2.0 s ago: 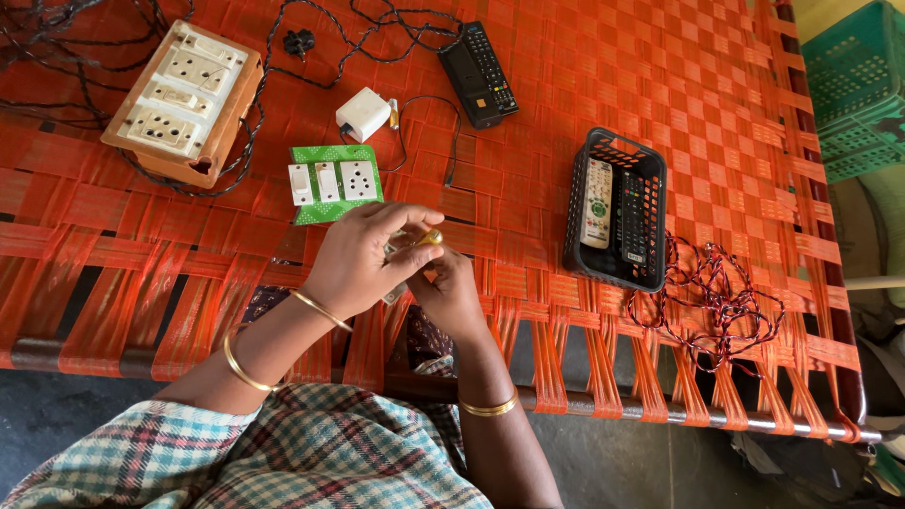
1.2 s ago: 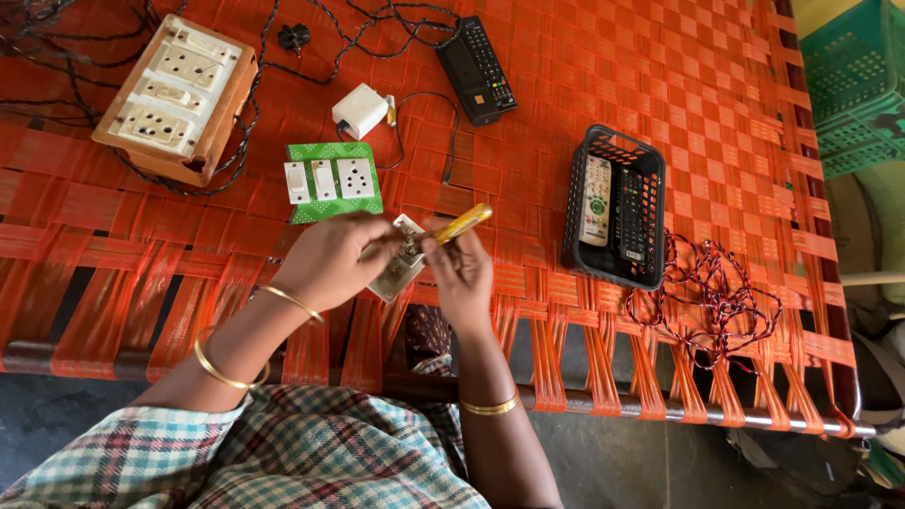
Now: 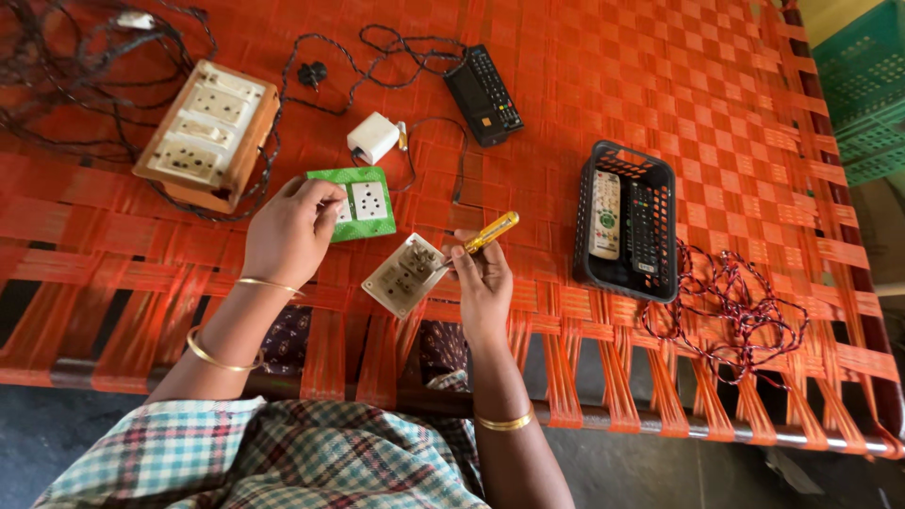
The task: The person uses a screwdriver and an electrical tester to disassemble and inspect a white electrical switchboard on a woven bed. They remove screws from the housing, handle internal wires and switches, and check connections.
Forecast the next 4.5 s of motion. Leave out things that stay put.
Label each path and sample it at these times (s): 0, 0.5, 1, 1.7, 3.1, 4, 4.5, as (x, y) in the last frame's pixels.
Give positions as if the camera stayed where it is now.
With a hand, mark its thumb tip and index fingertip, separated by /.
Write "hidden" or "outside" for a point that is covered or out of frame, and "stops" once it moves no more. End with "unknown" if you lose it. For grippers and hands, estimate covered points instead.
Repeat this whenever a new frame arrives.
white switch and socket plate: (406, 276) (406, 275) (407, 276) (410, 274) (397, 279) (382, 319) (391, 253)
yellow tester screwdriver: (481, 239) (476, 243) (478, 243) (486, 242) (484, 246) (409, 281) (444, 265)
left hand: (338, 203)/(335, 196) (344, 215)/(343, 209) (336, 225)/(349, 191) (394, 333)/(410, 278) (389, 271)/(384, 255) (371, 253)/(385, 264) (371, 252)/(386, 245)
right hand: (460, 248)/(460, 234) (457, 252)/(457, 238) (457, 253)/(457, 240) (464, 249)/(465, 236) (465, 257)/(466, 242) (395, 293)/(391, 281) (418, 272)/(425, 260)

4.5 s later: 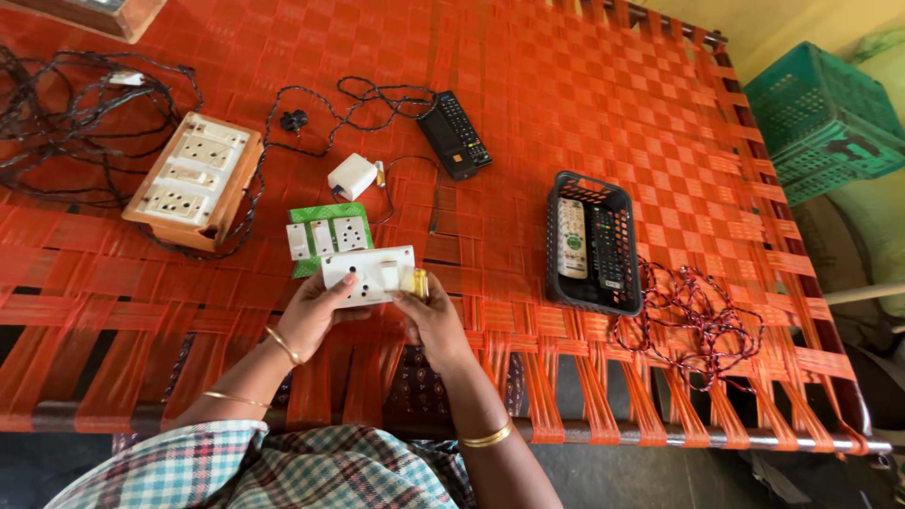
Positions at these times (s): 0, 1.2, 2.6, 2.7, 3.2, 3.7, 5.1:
white switch and socket plate: (369, 276) (375, 283) (400, 296) (397, 297) (376, 273) (387, 284) (391, 318)
yellow tester screwdriver: (420, 284) (376, 324) hidden hidden (434, 268) (443, 273) (463, 274)
left hand: (350, 276)/(364, 270) (344, 294)/(380, 268) (382, 326)/(395, 302) (385, 313)/(404, 301) (357, 282)/(357, 262) (353, 279)/(364, 262) (383, 320)/(355, 266)
right hand: (395, 291)/(402, 281) (359, 327)/(378, 307) (437, 268)/(412, 276) (433, 272)/(414, 269) (429, 271)/(419, 270) (425, 279)/(426, 269) (448, 275)/(447, 267)

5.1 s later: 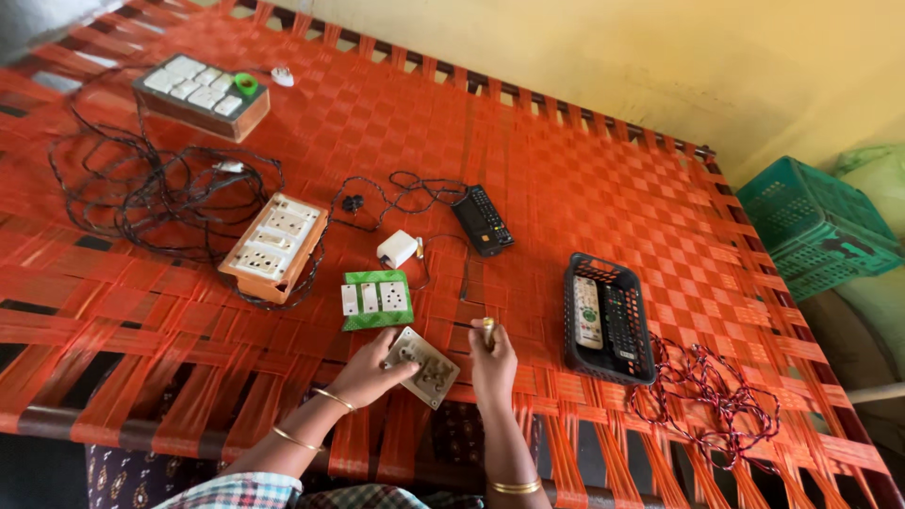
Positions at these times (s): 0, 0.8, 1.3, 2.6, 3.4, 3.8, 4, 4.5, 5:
white switch and socket plate: (423, 368) (415, 384) (415, 390) (389, 310) (415, 288) (413, 274) (420, 271) stops
yellow tester screwdriver: (488, 332) (377, 302) (385, 300) (435, 300) (502, 289) (474, 289) (470, 293) (461, 293) (458, 296)
left hand: (418, 366)/(393, 322) (406, 352)/(399, 359) (404, 362)/(398, 364) (365, 313)/(378, 306) (387, 295)/(394, 286) (391, 285)/(400, 275) (395, 280)/(405, 270) (401, 277)/(416, 271) (402, 279)/(413, 273)
right hand: (474, 332)/(473, 326) (382, 308)/(376, 294) (381, 305)/(386, 299) (415, 308)/(413, 301) (484, 284)/(487, 278) (458, 295)/(458, 287) (454, 296)/(454, 290) (444, 296)/(445, 290) (438, 298)/(439, 292)

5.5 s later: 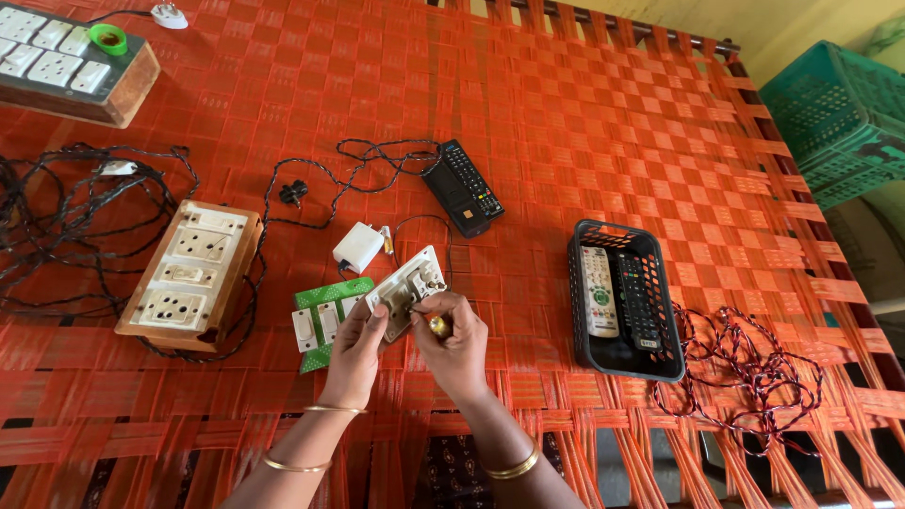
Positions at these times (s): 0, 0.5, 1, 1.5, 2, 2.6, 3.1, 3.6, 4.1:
white switch and socket plate: (407, 293) (404, 292) (400, 288) (401, 287) (397, 296) (370, 285) (395, 297) (406, 304) (397, 300)
yellow tester screwdriver: (438, 325) (436, 325) (429, 324) (424, 326) (433, 313) (455, 282) (454, 284) (429, 315) (472, 289)
left hand: (381, 309)/(395, 294) (383, 311)/(392, 287) (384, 312)/(388, 284) (395, 315)/(391, 282) (368, 307)/(383, 297) (329, 291)/(350, 282) (366, 297)/(384, 290) (381, 312)/(398, 299) (366, 305)/(387, 298)
right hand: (416, 314)/(427, 304) (418, 315)/(421, 305) (416, 316)/(417, 306) (417, 324)/(420, 311) (413, 311)/(418, 299) (471, 288)/(467, 284) (459, 298)/(449, 294) (411, 318)/(412, 307) (448, 304)/(444, 294)

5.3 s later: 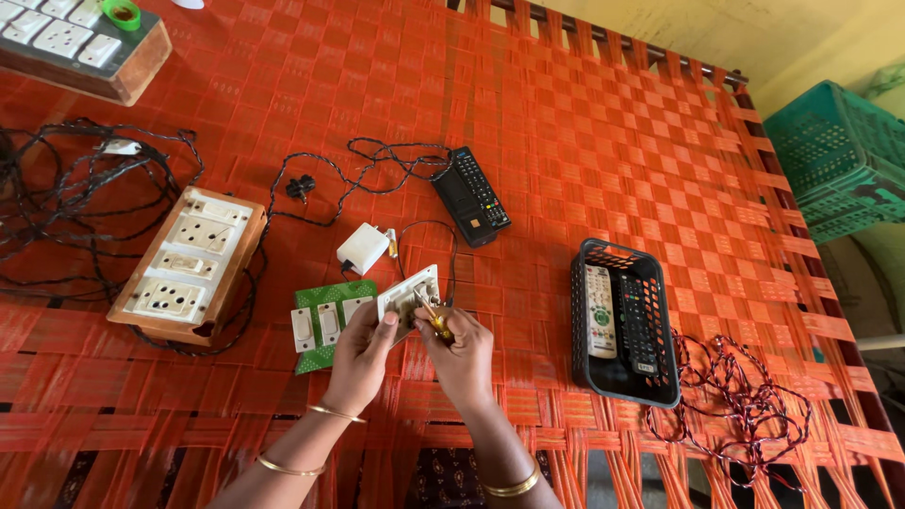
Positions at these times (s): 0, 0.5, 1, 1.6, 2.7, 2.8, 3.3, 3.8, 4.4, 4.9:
white switch and socket plate: (409, 301) (406, 297) (409, 295) (402, 298) (404, 297) (404, 296) (401, 294) (407, 297) (349, 261) (373, 273)
yellow tester screwdriver: (436, 321) (433, 322) (433, 322) (429, 314) (424, 317) (424, 317) (430, 313) (426, 318) (423, 314) (413, 322)
left hand: (391, 317)/(399, 301) (400, 319)/(399, 295) (401, 320)/(400, 292) (385, 315)/(391, 297) (396, 316)/(398, 299) (395, 316)/(396, 299) (391, 312)/(395, 300) (400, 317)/(395, 291) (324, 284)/(328, 261) (351, 291)/(356, 267)

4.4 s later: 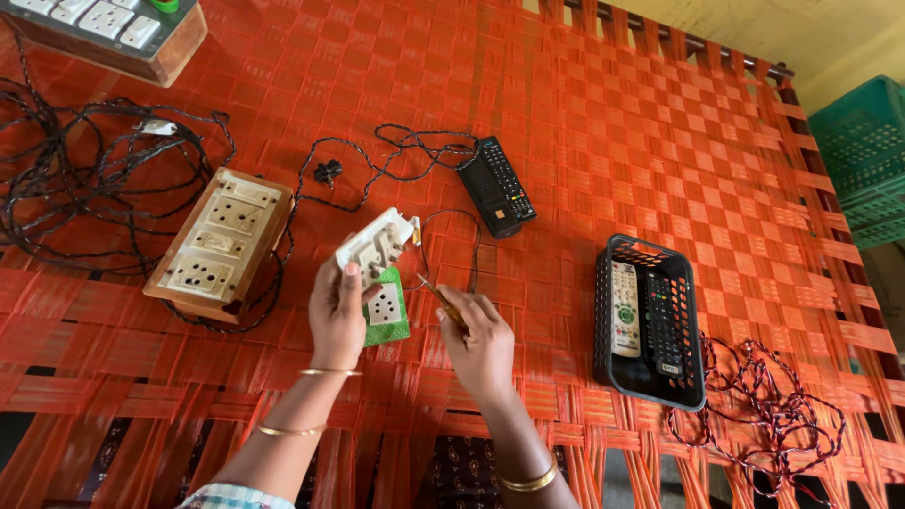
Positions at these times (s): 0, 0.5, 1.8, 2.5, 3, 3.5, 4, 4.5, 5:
white switch and socket plate: (375, 249) (398, 262) stops
yellow tester screwdriver: (445, 304) (436, 312) (432, 317) (424, 307) (429, 314) (424, 304) (432, 318) (427, 313) (424, 311)
left hand: (350, 271)/(354, 248) (377, 278)/(382, 255) stops
right hand: (444, 313)/(446, 288) (434, 319)/(434, 297) (431, 323)/(431, 302) stops

